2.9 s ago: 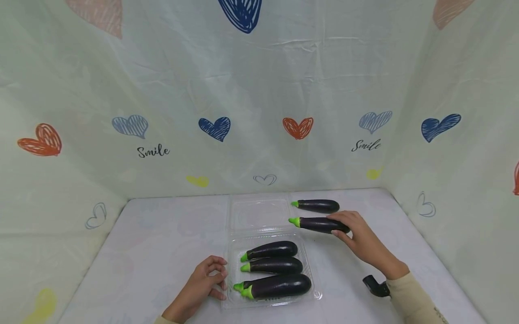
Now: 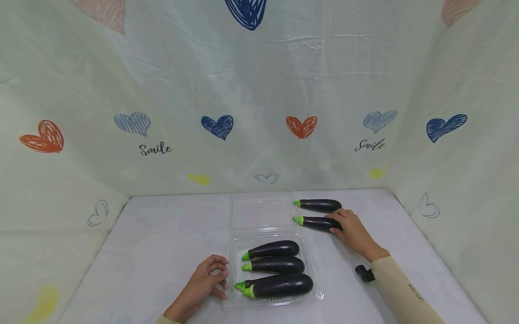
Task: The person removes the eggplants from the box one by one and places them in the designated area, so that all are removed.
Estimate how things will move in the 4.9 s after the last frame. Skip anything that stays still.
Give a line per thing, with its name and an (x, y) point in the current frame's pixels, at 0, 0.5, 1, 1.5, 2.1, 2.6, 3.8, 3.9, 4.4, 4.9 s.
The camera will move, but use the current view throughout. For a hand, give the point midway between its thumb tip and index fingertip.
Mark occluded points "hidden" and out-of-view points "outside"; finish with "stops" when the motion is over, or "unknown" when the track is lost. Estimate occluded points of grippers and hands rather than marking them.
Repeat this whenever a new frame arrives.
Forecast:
dark purple eggplant with green stem: (280, 286) (280, 286) (280, 286) (280, 286) (280, 286) (280, 286) (280, 287) (280, 287) (279, 284) (281, 267)
right hand: (329, 225) (327, 223) (317, 231) (304, 243) (292, 258) (285, 267) (279, 289) (279, 289) (280, 286) (288, 268)

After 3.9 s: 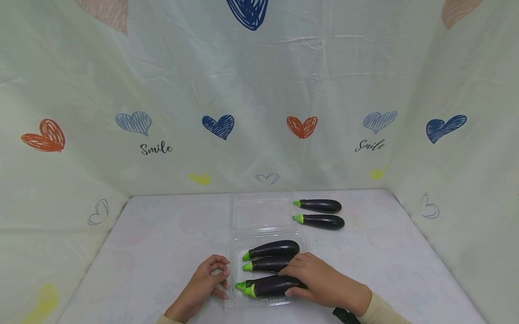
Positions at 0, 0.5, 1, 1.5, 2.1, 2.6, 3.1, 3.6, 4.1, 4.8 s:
dark purple eggplant with green stem: (280, 286) (279, 283) (281, 266) (298, 249) (314, 237) (325, 232) (335, 231) (338, 232) (330, 238) (324, 235)
right hand: (280, 289) (280, 285) (288, 267) (304, 251) (319, 240) (331, 235) (341, 233) (344, 236) (336, 239) (329, 236)

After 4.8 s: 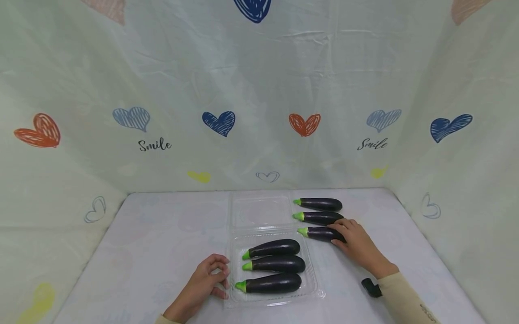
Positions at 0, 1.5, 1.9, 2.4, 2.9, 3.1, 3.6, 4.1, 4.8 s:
dark purple eggplant with green stem: (270, 283) (270, 283) (270, 285) (270, 287) (271, 279) (273, 273) (281, 263) (295, 258) (314, 252)
right hand: (330, 236) (277, 285) (276, 292) (274, 292) (277, 283) (280, 277) (290, 267) (304, 261) (322, 258)

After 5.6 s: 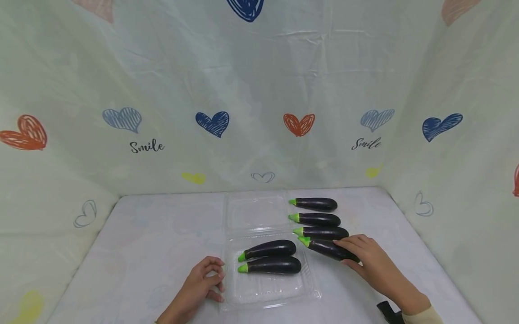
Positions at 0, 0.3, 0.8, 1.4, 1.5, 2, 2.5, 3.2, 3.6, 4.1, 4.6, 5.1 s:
right hand: (338, 256) (343, 255) (340, 256) (333, 256) (332, 255) (331, 253) (329, 253) (312, 252) (299, 253) (287, 257) (279, 258) (274, 262)

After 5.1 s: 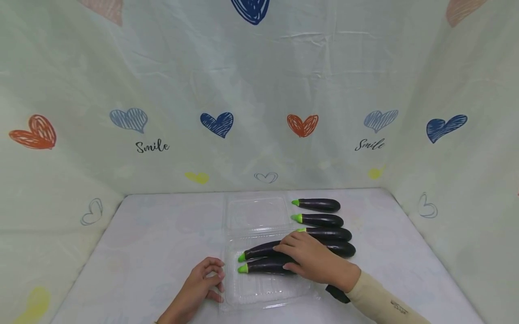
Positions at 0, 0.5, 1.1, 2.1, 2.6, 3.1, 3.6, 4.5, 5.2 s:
dark purple eggplant with green stem: (271, 265) (270, 265) (270, 276) (280, 268) (297, 261) (311, 259) (322, 260) (337, 263) (344, 263)
right hand: (277, 262) (277, 269) (281, 277) (291, 269) (307, 266) (321, 264) (331, 266) (344, 270) (350, 271)

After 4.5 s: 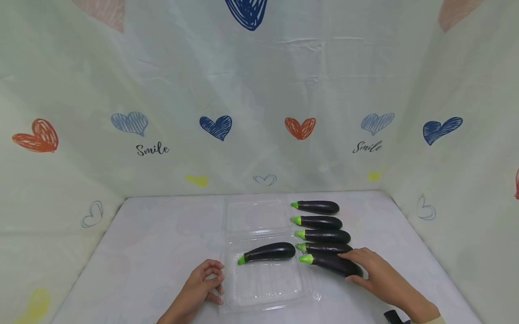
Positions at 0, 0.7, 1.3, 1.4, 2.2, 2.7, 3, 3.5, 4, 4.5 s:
right hand: (342, 271) (349, 273) (345, 274) (345, 274) (340, 270) (325, 263) (314, 259) (299, 258) (280, 260) (271, 262)

